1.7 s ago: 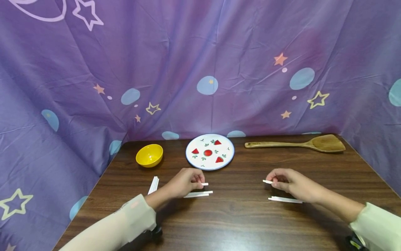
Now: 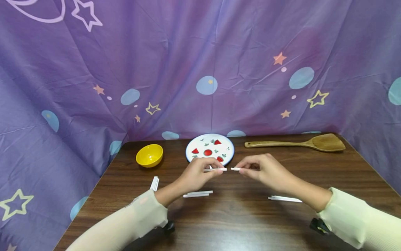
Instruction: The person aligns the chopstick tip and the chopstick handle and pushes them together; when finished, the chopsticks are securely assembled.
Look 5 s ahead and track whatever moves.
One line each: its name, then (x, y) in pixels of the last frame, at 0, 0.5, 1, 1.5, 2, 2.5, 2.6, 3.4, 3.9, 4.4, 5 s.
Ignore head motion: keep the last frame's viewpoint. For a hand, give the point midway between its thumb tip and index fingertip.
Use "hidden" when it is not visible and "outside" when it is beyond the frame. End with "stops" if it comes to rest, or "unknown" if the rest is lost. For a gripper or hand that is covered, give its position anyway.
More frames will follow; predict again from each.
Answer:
white chopstick handle: (216, 169) (217, 169) (217, 169) (217, 170) (217, 168) (218, 170) (218, 169) (217, 171) (217, 188) (226, 197) (198, 207)
white chopstick tip: (242, 169) (242, 169) (242, 169) (242, 170) (242, 168) (240, 169) (240, 169) (241, 170) (236, 164) (231, 166) (203, 179)
left hand: (229, 169) (232, 169) (231, 169) (232, 170) (232, 169) (233, 169) (233, 169) (230, 170) (230, 178) (236, 180) (208, 190)
right hand: (242, 170) (241, 170) (240, 169) (240, 170) (240, 169) (239, 170) (239, 169) (239, 171) (242, 158) (237, 155) (254, 173)

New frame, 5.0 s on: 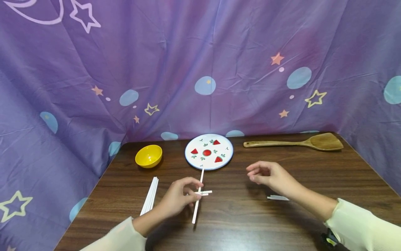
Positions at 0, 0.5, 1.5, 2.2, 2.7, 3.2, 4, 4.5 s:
white chopstick handle: (197, 207) (165, 215) (154, 215) (151, 216) (150, 219) hidden hidden hidden
white chopstick tip: (202, 179) (172, 186) (160, 190) (158, 190) hidden hidden hidden hidden
white chopstick handle: (204, 192) (204, 192) (204, 192) (204, 192) (204, 192) (203, 193) (205, 194) (207, 184)
white chopstick tip: (280, 197) (280, 197) (280, 197) (280, 197) (280, 197) (280, 197) (277, 194) (265, 180)
left hand: (207, 190) (179, 199) (169, 197) (167, 198) (190, 188) (212, 190) (211, 194) (216, 184)
right hand: (253, 172) (271, 189) (277, 195) (279, 196) (280, 196) (280, 195) (279, 193) (267, 177)

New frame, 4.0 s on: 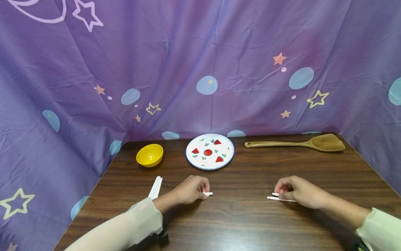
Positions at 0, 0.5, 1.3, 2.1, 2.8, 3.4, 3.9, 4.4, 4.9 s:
white chopstick handle: (206, 194) (209, 183) (220, 164) (219, 163) (219, 163) (219, 165) (220, 166) (219, 173) (228, 193)
white chopstick tip: (278, 195) (267, 179) (244, 164) (244, 162) (244, 163) (242, 164) (241, 166) (240, 164) (232, 161)
left hand: (212, 193) (217, 183) (232, 165) (232, 163) (233, 164) (233, 166) (233, 167) (228, 171) (236, 174)
right hand: (280, 194) (268, 178) (242, 164) (242, 163) (241, 163) (241, 165) (239, 167) (242, 164) (237, 151)

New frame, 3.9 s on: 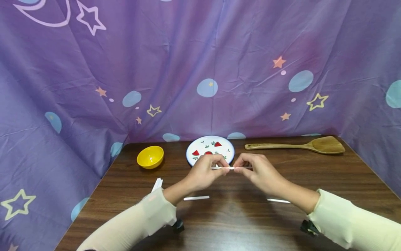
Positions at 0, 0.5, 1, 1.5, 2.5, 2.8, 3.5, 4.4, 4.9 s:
white chopstick handle: (220, 168) (219, 175) (228, 194) (220, 198) (157, 221) (156, 220) (152, 220) (152, 222) hidden
white chopstick tip: (241, 168) (240, 166) (232, 162) (224, 170) (166, 192) (165, 193) (160, 193) hidden hidden
left hand: (233, 169) (228, 173) (236, 176) (229, 180) (173, 202) (173, 202) (170, 200) (194, 189) (210, 192)
right hand: (239, 169) (242, 166) (237, 153) (238, 157) (275, 196) (276, 198) stops

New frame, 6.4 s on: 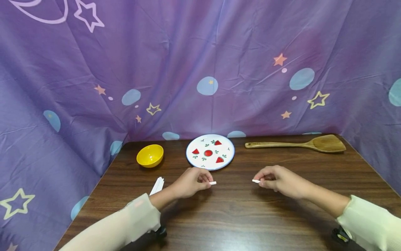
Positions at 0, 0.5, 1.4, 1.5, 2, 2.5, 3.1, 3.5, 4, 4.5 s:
white chopstick handle: (209, 183) (218, 172) (218, 168) (218, 168) (217, 169) (213, 172) (208, 186) (203, 190) (180, 208) (158, 218)
white chopstick tip: (260, 182) (240, 171) (240, 167) (240, 167) (237, 168) (234, 171) (222, 160) (209, 162) (185, 179) (166, 192)
left hand: (217, 183) (229, 172) (231, 168) (231, 167) (230, 168) (225, 171) (218, 177) (211, 192) (188, 209) (167, 221)
right hand: (260, 181) (240, 170) (238, 169) (238, 169) (235, 170) (230, 173) (228, 153) (214, 154) (191, 170) (174, 187)

